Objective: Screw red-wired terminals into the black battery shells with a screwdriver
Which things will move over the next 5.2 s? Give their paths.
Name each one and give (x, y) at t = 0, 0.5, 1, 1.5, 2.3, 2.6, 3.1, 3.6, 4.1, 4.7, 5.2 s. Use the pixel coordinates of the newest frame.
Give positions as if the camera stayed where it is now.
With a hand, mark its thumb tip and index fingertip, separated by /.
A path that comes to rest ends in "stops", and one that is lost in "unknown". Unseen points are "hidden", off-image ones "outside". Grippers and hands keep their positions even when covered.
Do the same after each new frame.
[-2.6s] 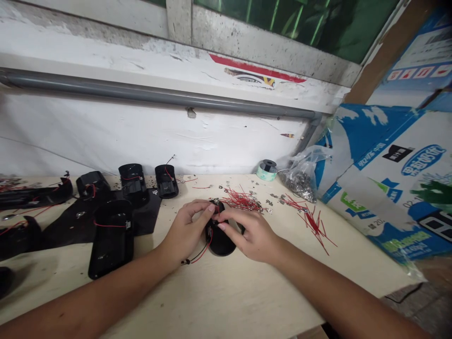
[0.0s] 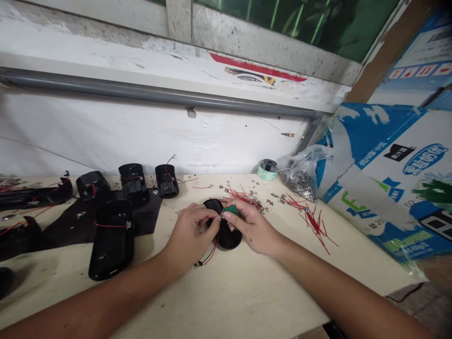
green-handled screwdriver: (230, 210) (231, 209) (232, 210) (231, 209) (242, 215) stops
right hand: (224, 211)/(225, 215) (223, 211)/(230, 224) (224, 211)/(230, 223) (224, 209)/(226, 220) (229, 212)/(233, 224) (228, 214)/(231, 223) (228, 213)/(231, 222) stops

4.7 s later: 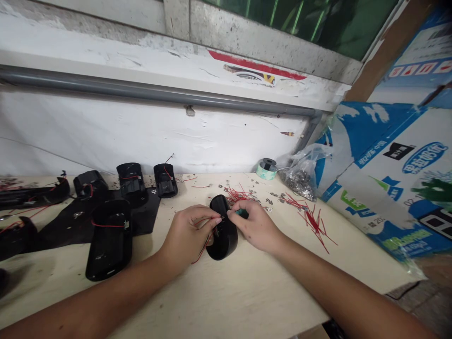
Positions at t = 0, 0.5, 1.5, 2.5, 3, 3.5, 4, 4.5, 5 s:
black battery shell with red wires: (221, 230) (220, 231) (222, 232) (221, 229) (221, 229) (219, 230) (219, 228) (224, 220) (217, 221)
left hand: (222, 218)/(221, 222) (221, 218)/(221, 221) (221, 219)/(221, 225) (221, 217)/(221, 218) (220, 216)/(221, 221) (218, 218)/(221, 225) (220, 215)/(224, 212) (221, 206)/(227, 201) (222, 211)/(221, 202)
right hand: (228, 212)/(233, 220) (226, 212)/(232, 218) (227, 212)/(235, 221) (225, 207)/(233, 218) (225, 207)/(234, 220) (224, 209)/(224, 221) (225, 207)/(225, 215) (232, 200)/(234, 211) (236, 198)/(235, 200)

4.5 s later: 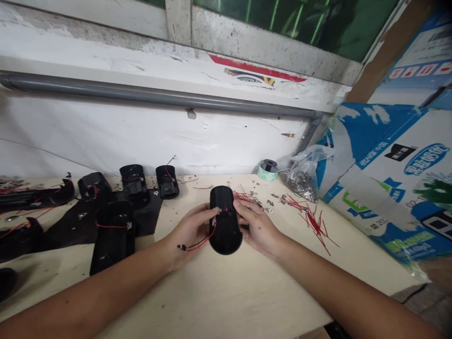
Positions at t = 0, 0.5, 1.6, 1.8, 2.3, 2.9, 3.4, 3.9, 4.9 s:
black battery shell with red wires: (225, 221) (218, 222) (219, 230) (220, 229) (219, 231) (216, 224) stops
green-handled screwdriver: hidden (241, 211) (233, 228) (233, 229) (232, 231) (239, 218) (240, 217) (243, 211) (239, 219)
left hand: (222, 208)/(227, 203) (223, 212)/(222, 204) (225, 215)/(223, 211) (224, 214)/(223, 209) (224, 215)/(222, 212) (221, 212)/(220, 206) stops
right hand: (233, 202)/(235, 213) (237, 199)/(235, 201) (221, 215)/(225, 216) (222, 215)/(227, 219) (222, 216)/(230, 220) (232, 201)/(232, 197) (234, 198)/(236, 203) (230, 206)/(231, 212) (227, 218)/(223, 215)

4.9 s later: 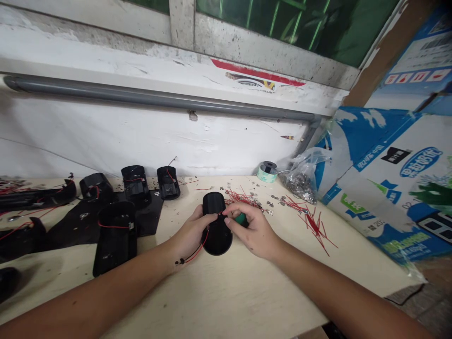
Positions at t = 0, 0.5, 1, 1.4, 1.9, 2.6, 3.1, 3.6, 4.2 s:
right hand: (228, 219)/(224, 216) (226, 219)/(220, 221) (227, 221)/(220, 221) (229, 224)/(222, 226) (229, 225)/(223, 229) (228, 222)/(219, 219) stops

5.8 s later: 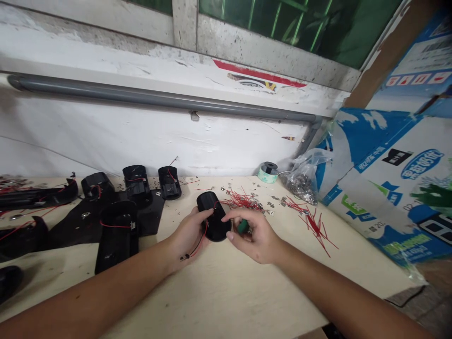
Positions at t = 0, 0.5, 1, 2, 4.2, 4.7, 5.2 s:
green-handled screwdriver: (242, 227) (240, 231) (241, 230) (245, 236) hidden hidden (315, 331)
left hand: (218, 208)/(218, 205) (217, 212)/(218, 208) (216, 210)/(219, 209) (223, 212)/(226, 201) (234, 232)/(227, 229) (214, 226)/(216, 217) (169, 198)/(167, 182)
right hand: (229, 235)/(223, 223) (222, 245)/(221, 233) (224, 244)/(223, 234) (222, 253)/(224, 250) unknown

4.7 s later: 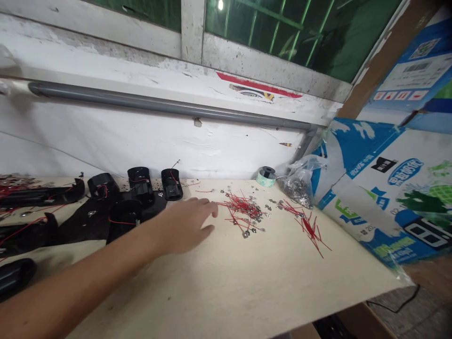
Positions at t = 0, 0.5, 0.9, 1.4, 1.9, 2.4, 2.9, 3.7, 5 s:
green-handled screwdriver: hidden (304, 317) (239, 208) (244, 207) (243, 209) (241, 212) (239, 214) (238, 212) (228, 212)
black battery shell with red wires: (172, 185) (173, 185) (173, 185) (177, 186) (226, 239) (228, 190) (206, 237) (214, 242) (215, 244)
left hand: (215, 225)/(217, 217) (172, 199)/(170, 184) (180, 201)/(177, 184) (176, 205)/(180, 187) (196, 257)/(232, 242) (214, 192)/(208, 168) (224, 218)/(218, 192) (224, 216)/(221, 222) (222, 216)/(221, 223)

